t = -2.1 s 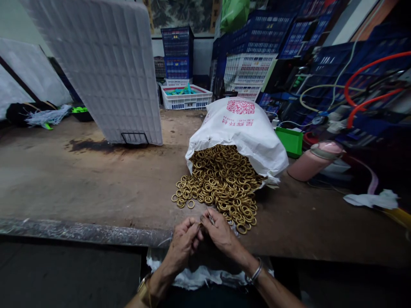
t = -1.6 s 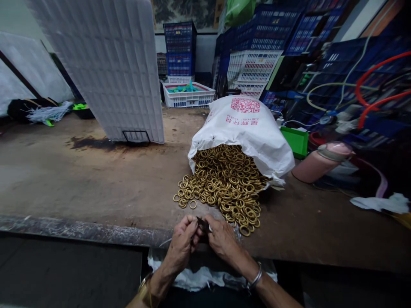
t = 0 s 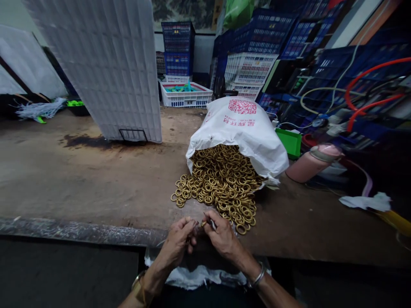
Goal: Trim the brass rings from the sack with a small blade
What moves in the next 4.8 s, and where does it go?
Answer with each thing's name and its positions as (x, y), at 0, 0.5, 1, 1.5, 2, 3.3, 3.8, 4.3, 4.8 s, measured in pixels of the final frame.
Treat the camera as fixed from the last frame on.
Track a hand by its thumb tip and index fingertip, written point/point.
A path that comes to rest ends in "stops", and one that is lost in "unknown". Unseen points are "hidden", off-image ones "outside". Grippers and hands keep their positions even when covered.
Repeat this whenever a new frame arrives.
small trimming blade: (213, 224) (214, 227) (219, 219) (212, 220) (204, 225) (188, 195) (211, 206) (208, 216) (216, 217)
brass ring: (202, 225) (204, 229) (204, 225) (202, 226) (198, 224) (178, 234) hidden hidden hidden
brass ring: hidden hidden hidden hidden hidden hidden (197, 212) (197, 219) (204, 221)
handful of brass rings: hidden hidden hidden hidden hidden (175, 240) (183, 224) hidden hidden
left hand: (196, 220)/(196, 227) (203, 226)/(199, 235) (204, 224)/(201, 232) (205, 225)/(202, 235) (197, 221)/(196, 229) (178, 221)/(181, 226) (193, 217)/(192, 214) (201, 222)/(202, 226) (202, 220)/(201, 228)
right hand: (208, 226)/(204, 225) (207, 229)/(204, 229) (210, 220)/(206, 223) (205, 222)/(205, 229) (210, 231)/(203, 228) (191, 198)/(189, 194) (199, 210)/(200, 212) (200, 215)/(202, 221) (208, 215)/(207, 224)

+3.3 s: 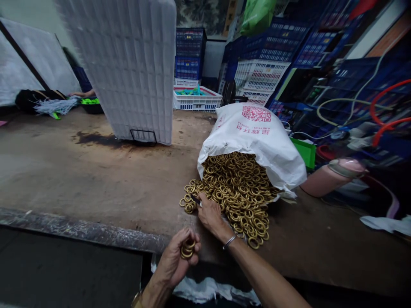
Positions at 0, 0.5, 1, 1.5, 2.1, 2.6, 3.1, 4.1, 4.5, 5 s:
small trimming blade: (198, 201) (224, 215) (221, 227) (228, 228) (210, 235) (200, 209) (217, 226) (228, 231) (211, 235) (198, 208)
brass ring: hidden (208, 220) (209, 228) (216, 232) (207, 235) (194, 236) hidden hidden hidden hidden
brass ring: hidden hidden hidden hidden hidden hidden (205, 226) (216, 232) (207, 232) hidden
handful of brass rings: (187, 250) (195, 233) hidden hidden hidden (190, 247) (195, 244) (202, 238) (198, 237) (191, 250)
left hand: (190, 229)/(192, 235) (206, 226)/(203, 222) (215, 233)/(214, 237) (215, 231)/(213, 238) (209, 233)/(206, 241) (193, 227)/(195, 233) (202, 225)/(199, 230) (215, 230)/(214, 239) (210, 231)/(207, 240) (196, 228)/(196, 238)
right hand: (200, 204)/(198, 200) (211, 219)/(212, 221) (212, 225)/(214, 231) (221, 225)/(219, 234) (222, 239)/(213, 233) (208, 214)/(207, 208) (211, 223)/(210, 224) (222, 229)/(219, 235) (222, 242)/(214, 235) (207, 212)/(204, 206)

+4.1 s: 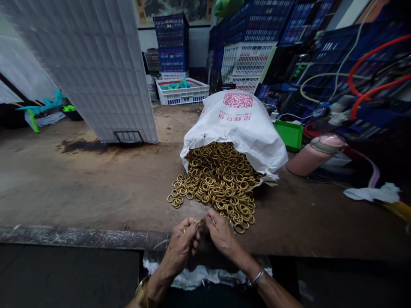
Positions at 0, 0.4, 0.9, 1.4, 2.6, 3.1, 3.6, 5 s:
small trimming blade: (213, 221) (198, 226) (186, 202) (195, 207) (219, 214) (209, 227) (203, 217) (209, 218)
brass ring: (200, 222) (191, 224) hidden hidden hidden hidden hidden hidden
brass ring: hidden hidden hidden hidden (207, 225) (203, 227) (198, 228) hidden
brass ring: hidden hidden hidden hidden (199, 211) (199, 211) (199, 211) (198, 228)
handful of brass rings: (186, 230) (182, 229) (174, 243) (171, 235) hidden (192, 233) (184, 238) (184, 235)
left hand: (197, 222)/(197, 230) (192, 223)/(191, 232) (178, 222)/(180, 231) (174, 217)/(177, 223) (205, 224)/(205, 233) (203, 223)/(202, 231) (196, 228)/(199, 237) (199, 226)/(197, 236)
right hand: (206, 220)/(204, 225) (208, 231)/(201, 226) (194, 204)/(191, 199) (196, 210)/(195, 211) (211, 218)/(212, 227) (218, 236)/(208, 229) (211, 223)/(207, 218) (202, 221)/(203, 228)

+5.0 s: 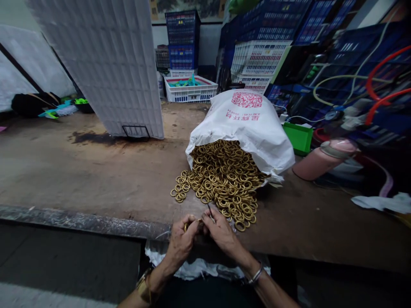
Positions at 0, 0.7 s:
small trimming blade: (211, 213) (205, 223)
right hand: (204, 215)/(204, 223) (209, 229)/(202, 226)

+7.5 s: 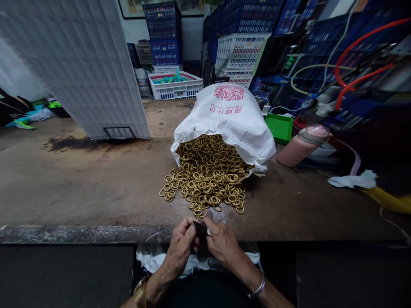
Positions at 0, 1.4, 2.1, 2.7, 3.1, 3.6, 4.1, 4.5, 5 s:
small trimming blade: (202, 228) (219, 204) (215, 215) (210, 219) (203, 225) (221, 205) (221, 210) (217, 211) (211, 219)
brass ring: hidden hidden (201, 217) (199, 221) (197, 223) (194, 227) (196, 233) hidden hidden
left hand: (196, 223)/(198, 230) (194, 215)/(194, 222) (201, 216)/(199, 222) (196, 220)/(195, 224) (197, 222)/(194, 228) (192, 222)/(194, 233) (194, 223)/(194, 226) (197, 225)/(196, 218) (199, 224)/(198, 235)
right hand: (212, 237)/(201, 229) (217, 204)/(213, 201) (205, 213)/(206, 224) (207, 220)/(202, 221) (212, 234)/(202, 224) (221, 209)/(222, 204) (218, 210)/(218, 212) (205, 219)/(205, 218) (200, 218)/(203, 226)

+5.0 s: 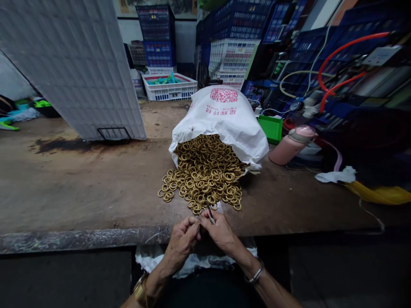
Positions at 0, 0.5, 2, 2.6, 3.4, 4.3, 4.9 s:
small trimming blade: (211, 216) (206, 225) (215, 199) (221, 202) (217, 202) (212, 212) (204, 222)
brass ring: hidden hidden hidden (207, 200) (202, 209) (200, 213) (198, 219)
left hand: (200, 222)/(199, 233) (196, 222)/(195, 230) (195, 207)/(195, 219) (205, 198)/(205, 201) (199, 205)/(196, 210) (203, 215)/(202, 222) (199, 216)/(197, 224)
right hand: (200, 217)/(203, 224) (207, 228)/(200, 227) (217, 200)/(213, 198) (211, 200)/(210, 204) (207, 202)/(208, 209) (201, 209)/(204, 219) (213, 230)/(201, 221)

